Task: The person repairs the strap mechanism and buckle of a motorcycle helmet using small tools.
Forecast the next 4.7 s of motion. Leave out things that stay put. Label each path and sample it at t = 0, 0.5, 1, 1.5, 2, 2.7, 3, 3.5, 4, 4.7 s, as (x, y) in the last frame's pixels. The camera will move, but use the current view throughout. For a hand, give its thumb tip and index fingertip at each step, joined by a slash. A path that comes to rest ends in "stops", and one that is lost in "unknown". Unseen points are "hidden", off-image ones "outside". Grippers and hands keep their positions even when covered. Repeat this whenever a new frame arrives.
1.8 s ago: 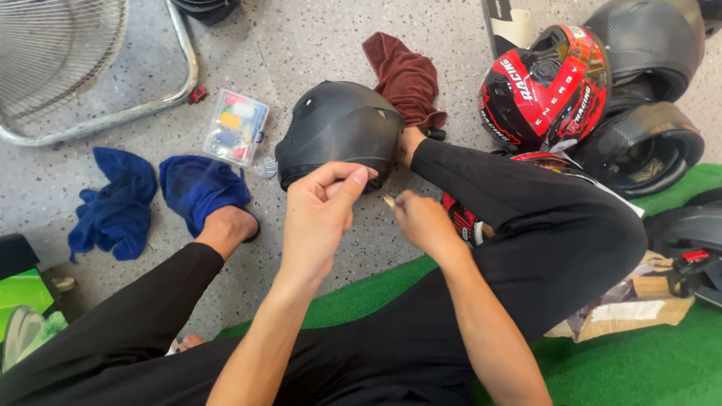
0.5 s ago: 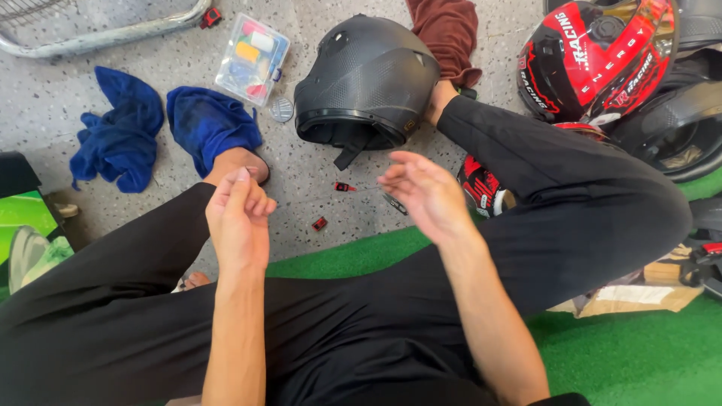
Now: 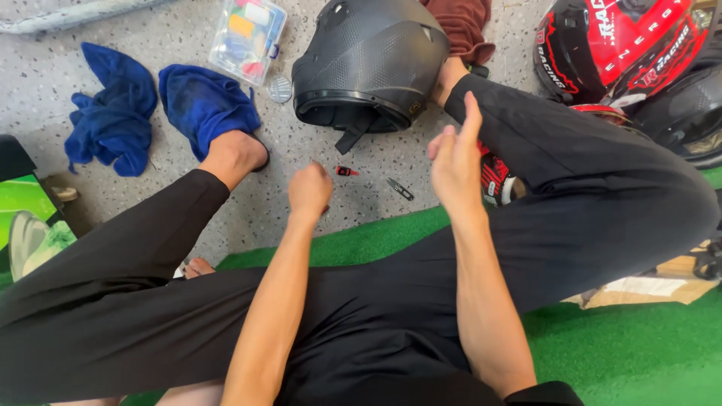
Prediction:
black motorcycle helmet: (370, 65) (370, 65) (370, 65) (347, 64) (315, 58) (345, 87) (349, 75) (337, 81) (328, 83) (329, 111)
red and black strap buckle with pull tab: (345, 171) (345, 174) (331, 162) (311, 145) (281, 119) (297, 131) (304, 136) (317, 146) (326, 135) (316, 136)
thin metal needle: hidden hidden hidden (355, 127) (361, 130) (374, 138) (376, 136) (369, 136) (360, 136) hidden
left hand: (324, 174)/(320, 175) (336, 172)/(341, 160) (311, 156)/(315, 148) (317, 129)/(310, 134) (314, 126)/(315, 108) (353, 108)/(349, 110) (344, 133)/(328, 143) (340, 161)/(330, 170) (349, 144)/(339, 162) (332, 116)/(316, 115)
right hand: (450, 126)/(463, 96) (394, 168)/(389, 146) (365, 167)/(367, 163) (354, 137)/(353, 135) (382, 116)/(372, 119) (377, 149)/(367, 151) (379, 147)/(368, 149) (396, 147)/(391, 145) (352, 178)/(351, 143) (383, 138)/(374, 139)

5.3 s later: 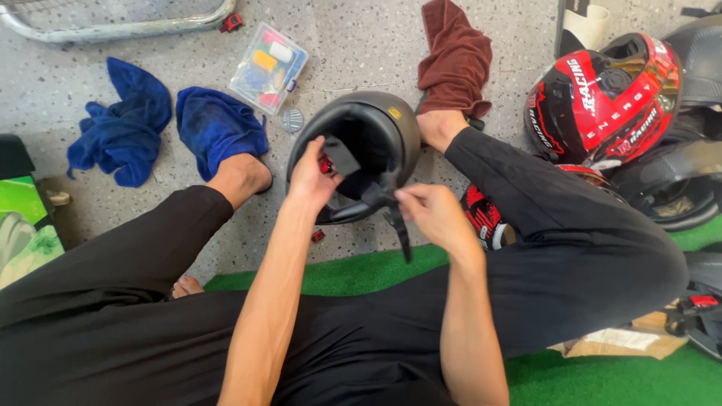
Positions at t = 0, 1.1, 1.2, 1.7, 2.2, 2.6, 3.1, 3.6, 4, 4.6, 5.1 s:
black motorcycle helmet: (354, 156) (353, 171) (351, 170) (357, 168) (361, 166) (356, 166) (357, 165) (358, 165) (356, 165) (355, 163) (356, 171)
red and black strap buckle with pull tab: (326, 165) hidden hidden (358, 176) (334, 145) (364, 151) (359, 155) (357, 170) (370, 164) (371, 166) (379, 165)
left hand: (320, 137)/(330, 144) (373, 168)/(377, 179) (373, 168)/(378, 179) (374, 170)/(379, 172) (343, 149)/(343, 122) (358, 154)/(372, 149) (358, 157)/(366, 159) (353, 151)/(352, 137) (366, 156)/(363, 162) (366, 157)/(368, 162) (379, 168)/(382, 159)
right hand: (399, 190)/(396, 195) (391, 173)/(390, 167) (389, 175)/(388, 169) (383, 179)/(388, 169) (389, 171)/(395, 165) (379, 173)/(391, 168) (383, 168)/(389, 161) (384, 168)/(389, 161) (384, 166)/(389, 160) (384, 166)/(389, 157) (389, 170)/(392, 159)

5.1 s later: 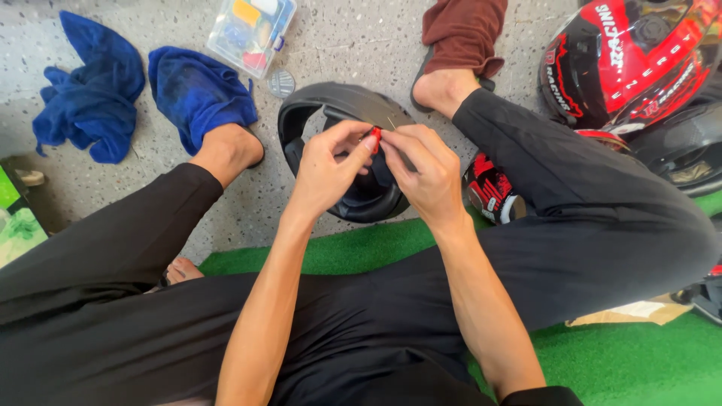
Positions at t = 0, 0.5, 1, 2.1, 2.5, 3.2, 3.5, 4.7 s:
black motorcycle helmet: (347, 150) (336, 199) stops
red and black strap buckle with pull tab: (373, 138) (388, 151) (394, 159) (391, 154) (410, 167) (401, 159) (407, 151) (258, 126)
thin metal needle: (391, 122) (403, 133) (417, 139) hidden hidden (424, 134) hidden hidden
left hand: (374, 141)/(376, 131) (392, 169)/(388, 142) (402, 174)/(397, 143) (392, 173)/(388, 143) (410, 189)/(411, 157) (397, 170)/(402, 148) (400, 165)/(399, 146) (251, 124)/(263, 129)
right hand: (385, 144)/(389, 132) (409, 160)/(408, 144) (413, 163)/(417, 151) (484, 127)/(498, 127) (430, 164)/(439, 149) (416, 163)/(422, 146) (418, 165)/(423, 157) (403, 145)/(407, 136)

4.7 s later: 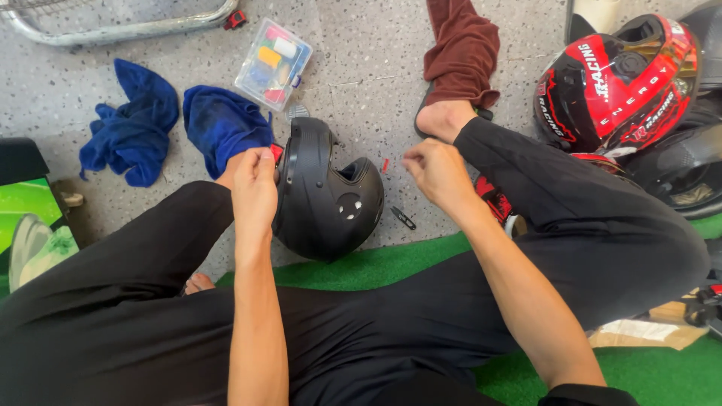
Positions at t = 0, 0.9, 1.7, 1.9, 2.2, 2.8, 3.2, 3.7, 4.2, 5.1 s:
black motorcycle helmet: (327, 194) (376, 160) (401, 158) (403, 161) (413, 164) (392, 153) (367, 142) (353, 143) (356, 142) (360, 142)
red and black strap buckle with pull tab: (275, 153) (392, 197) (355, 164) hidden hidden hidden hidden (368, 157) (362, 155) (369, 154)
left hand: (269, 152)/(280, 155) (399, 196)/(392, 192) (371, 158)/(359, 168) (372, 154)/(364, 170) (369, 151)/(372, 152) (375, 158)/(378, 155) (369, 149)/(378, 148) (379, 152)/(383, 151) (375, 164)/(373, 141) (370, 157)/(380, 156)
right hand: (404, 166)/(408, 158) (385, 141)/(399, 136) (410, 122)/(419, 123) (411, 122)/(420, 125) (410, 123)/(419, 125) (414, 125)/(416, 116) (382, 157)/(387, 141) (391, 154)/(390, 146) (394, 151)/(397, 148) (395, 150)/(399, 148)

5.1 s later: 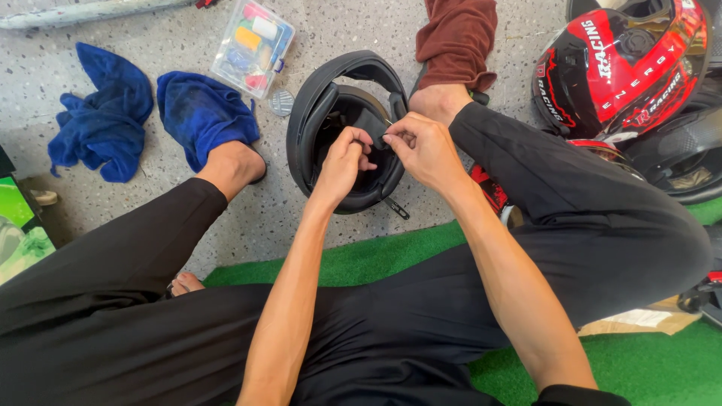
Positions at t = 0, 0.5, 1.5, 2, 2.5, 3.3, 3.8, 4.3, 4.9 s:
red and black strap buckle with pull tab: (359, 141) (363, 141) (368, 139) (372, 140) (378, 142) (381, 129) (383, 122) stops
left hand: (360, 144)/(370, 143) (369, 146)/(372, 132) (373, 149)/(366, 125) (376, 147)/(365, 109) (379, 143)/(369, 131) (381, 128)/(373, 121) (385, 139)/(381, 131) (381, 142)/(380, 140) (385, 140)/(382, 134)

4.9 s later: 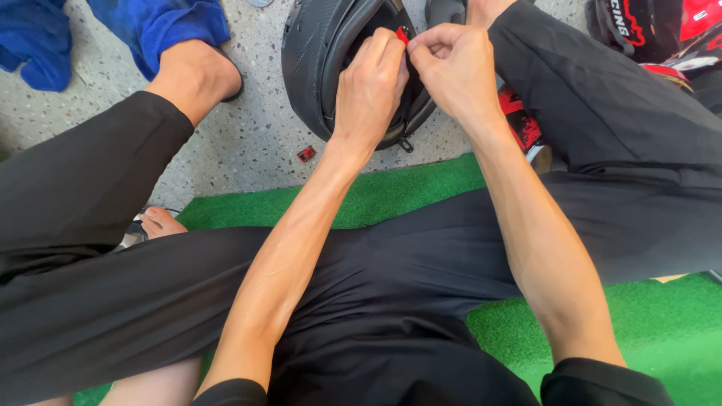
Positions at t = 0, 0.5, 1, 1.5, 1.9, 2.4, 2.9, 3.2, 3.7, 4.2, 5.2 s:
black motorcycle helmet: (359, 64) (359, 65) (363, 65) (362, 64) (362, 63) (360, 60) (362, 60) (365, 59) (373, 46) (366, 43) (365, 27)
left hand: (403, 61)/(401, 51) (401, 56)/(395, 48) (411, 61)/(405, 51) (410, 59)/(404, 51) (412, 58)/(405, 50) (414, 65)/(401, 53) (408, 61)/(405, 55) (410, 59)/(405, 52) (408, 56)/(405, 48) (394, 46)/(394, 47) (392, 44)/(395, 49)
right hand: (417, 46)/(413, 45) (422, 39)/(425, 36) (419, 46)/(419, 47) (417, 48)/(417, 48) (420, 45)/(421, 39) (420, 42)/(417, 43) (419, 44)/(417, 47) (422, 46)/(420, 48) (424, 41)/(427, 38) (415, 54)/(422, 31) (402, 49)/(413, 46)

